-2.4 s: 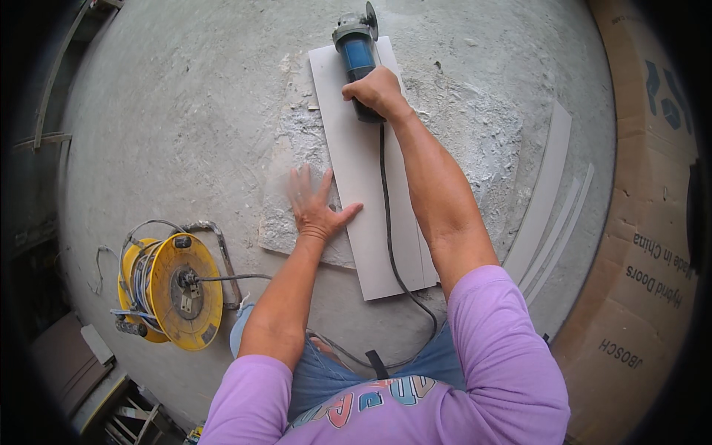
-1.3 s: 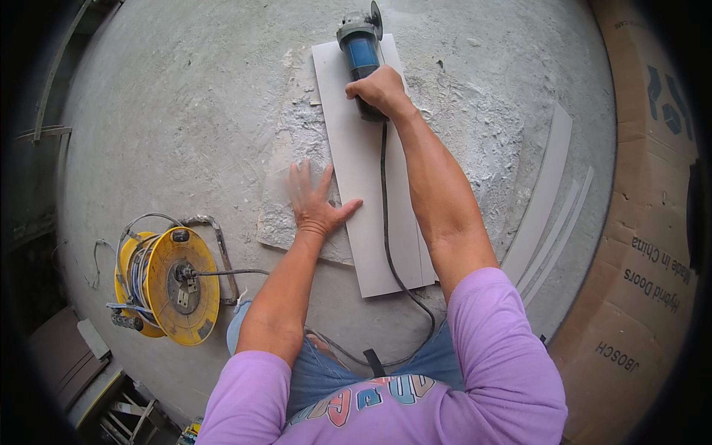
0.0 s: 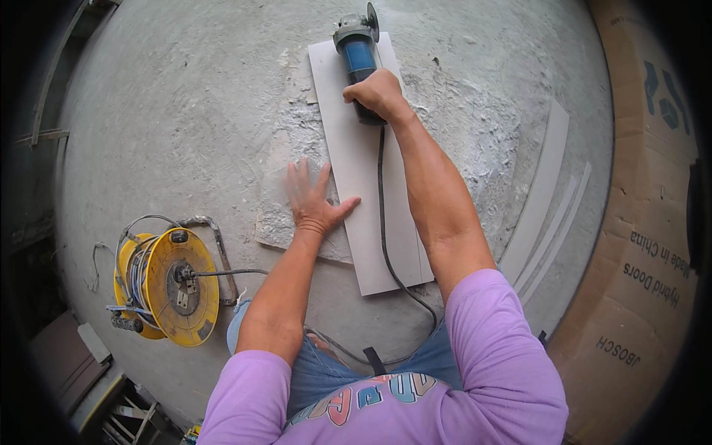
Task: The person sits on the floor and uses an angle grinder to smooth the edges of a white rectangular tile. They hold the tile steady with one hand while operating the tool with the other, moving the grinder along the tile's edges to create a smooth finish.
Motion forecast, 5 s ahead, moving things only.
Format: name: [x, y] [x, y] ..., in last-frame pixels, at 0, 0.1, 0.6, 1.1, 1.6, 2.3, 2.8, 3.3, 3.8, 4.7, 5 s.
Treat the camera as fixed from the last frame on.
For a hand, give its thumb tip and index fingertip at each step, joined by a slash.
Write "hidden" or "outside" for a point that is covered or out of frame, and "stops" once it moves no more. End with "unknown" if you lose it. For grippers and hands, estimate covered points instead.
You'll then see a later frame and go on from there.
blue and black corded angle grinder: [359, 62] [360, 64] [361, 65] [361, 67] [361, 67] [360, 69] [384, 117] [459, 162] [482, 178] [542, 262] [445, 306]
right hand: [350, 98]/[364, 95] [350, 98]/[364, 95] [351, 102]/[366, 98] [351, 103]/[366, 99] [351, 105]/[366, 100] [351, 109]/[375, 91] [363, 161]/[381, 140] [416, 195]/[421, 182] [436, 207]/[430, 176] [475, 298]/[473, 273] [388, 358]/[392, 322]

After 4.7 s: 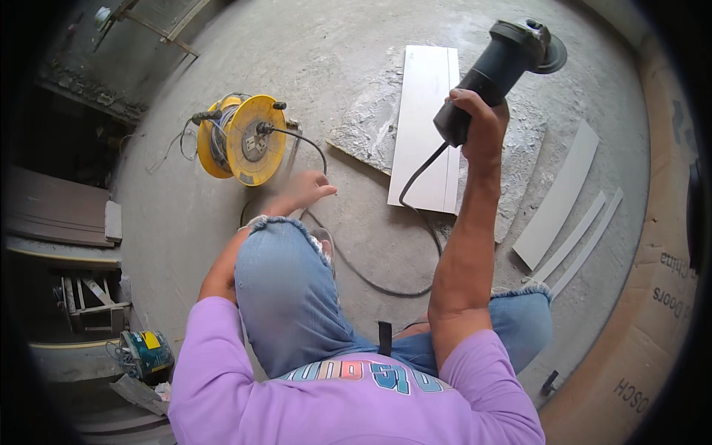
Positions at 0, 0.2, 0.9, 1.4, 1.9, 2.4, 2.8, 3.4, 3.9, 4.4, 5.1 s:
blue and black corded angle grinder: [498, 72] [429, 59] [383, 101] [409, 96] [439, 91] [484, 166] [466, 208] [472, 196] [465, 188] [462, 136] [439, 66]
left hand: [332, 187]/[327, 186] [349, 78]/[378, 104] [385, 114]/[393, 120] [393, 108]/[388, 95] [395, 124]/[386, 100] [406, 126]/[397, 106] [405, 127]/[397, 108] [400, 129]/[391, 102] [395, 132]/[389, 103] [414, 132]/[406, 96] [410, 134]/[405, 97]
right hand: [458, 91]/[459, 87] [392, 98]/[402, 84] [361, 139]/[392, 129] [390, 123]/[415, 119] [415, 110]/[434, 111] [451, 193]/[460, 195] [431, 228]/[438, 229] [431, 217]/[443, 218] [421, 199]/[449, 208] [430, 150]/[454, 153] [429, 83]/[447, 85]

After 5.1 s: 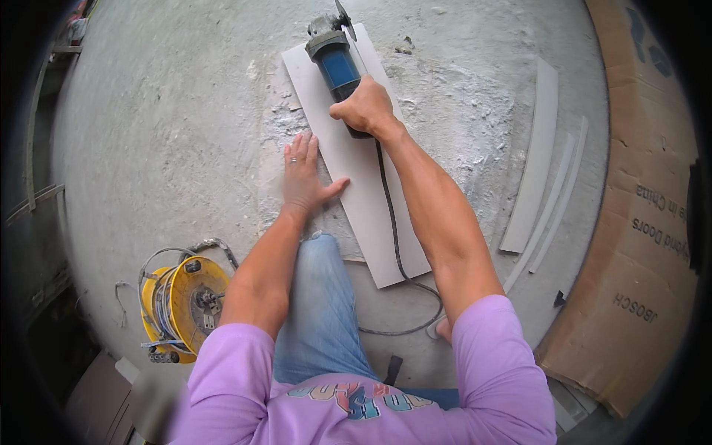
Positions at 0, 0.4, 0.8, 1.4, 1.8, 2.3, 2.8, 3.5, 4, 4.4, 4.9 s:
blue and black corded angle grinder: [339, 70] [335, 61] [336, 61] [336, 62] [347, 59] [356, 53] [353, 55] [350, 55] [341, 61] [340, 62] [347, 59]
left hand: [344, 180]/[313, 137] [344, 181]/[313, 137] [345, 181]/[313, 136] [345, 180]/[313, 137] [351, 180]/[316, 136] [360, 177]/[324, 132] [360, 176]/[325, 132] [360, 175]/[323, 131] [352, 179]/[316, 134] [350, 180]/[315, 136] [358, 177]/[322, 134]
right hand: [339, 111]/[361, 90] [333, 101]/[354, 83] [333, 100]/[353, 84] [333, 101]/[355, 80] [341, 96]/[359, 81] [352, 90]/[362, 81] [351, 87]/[362, 78] [350, 90]/[363, 76] [338, 101]/[360, 80] [337, 101]/[359, 81] [343, 93]/[356, 86]

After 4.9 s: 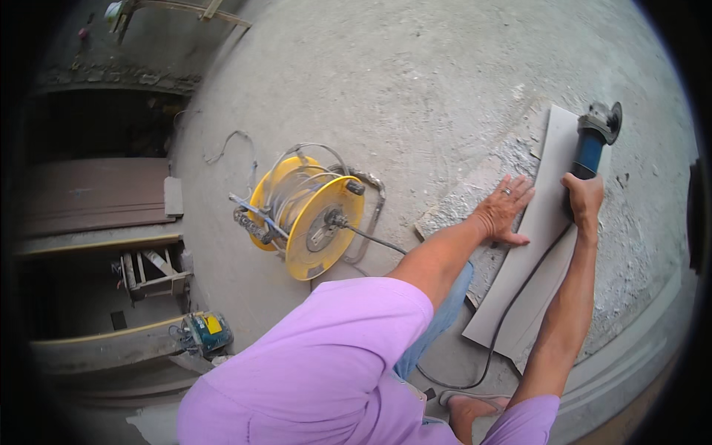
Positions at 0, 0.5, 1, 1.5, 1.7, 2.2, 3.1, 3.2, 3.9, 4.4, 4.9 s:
blue and black corded angle grinder: [589, 154] [592, 152] [593, 152] [593, 152] [594, 152] [595, 153] [594, 172] [592, 195] [541, 404] [572, 336] [550, 321]
right hand: [569, 176]/[578, 178] [573, 177]/[581, 176] [574, 176]/[582, 177] [575, 177]/[583, 176] [575, 178]/[584, 177] [576, 177]/[585, 176] [568, 192]/[585, 190] [562, 216]/[578, 213] [483, 415]/[509, 404] [514, 361]/[541, 341] [487, 356]/[524, 334]

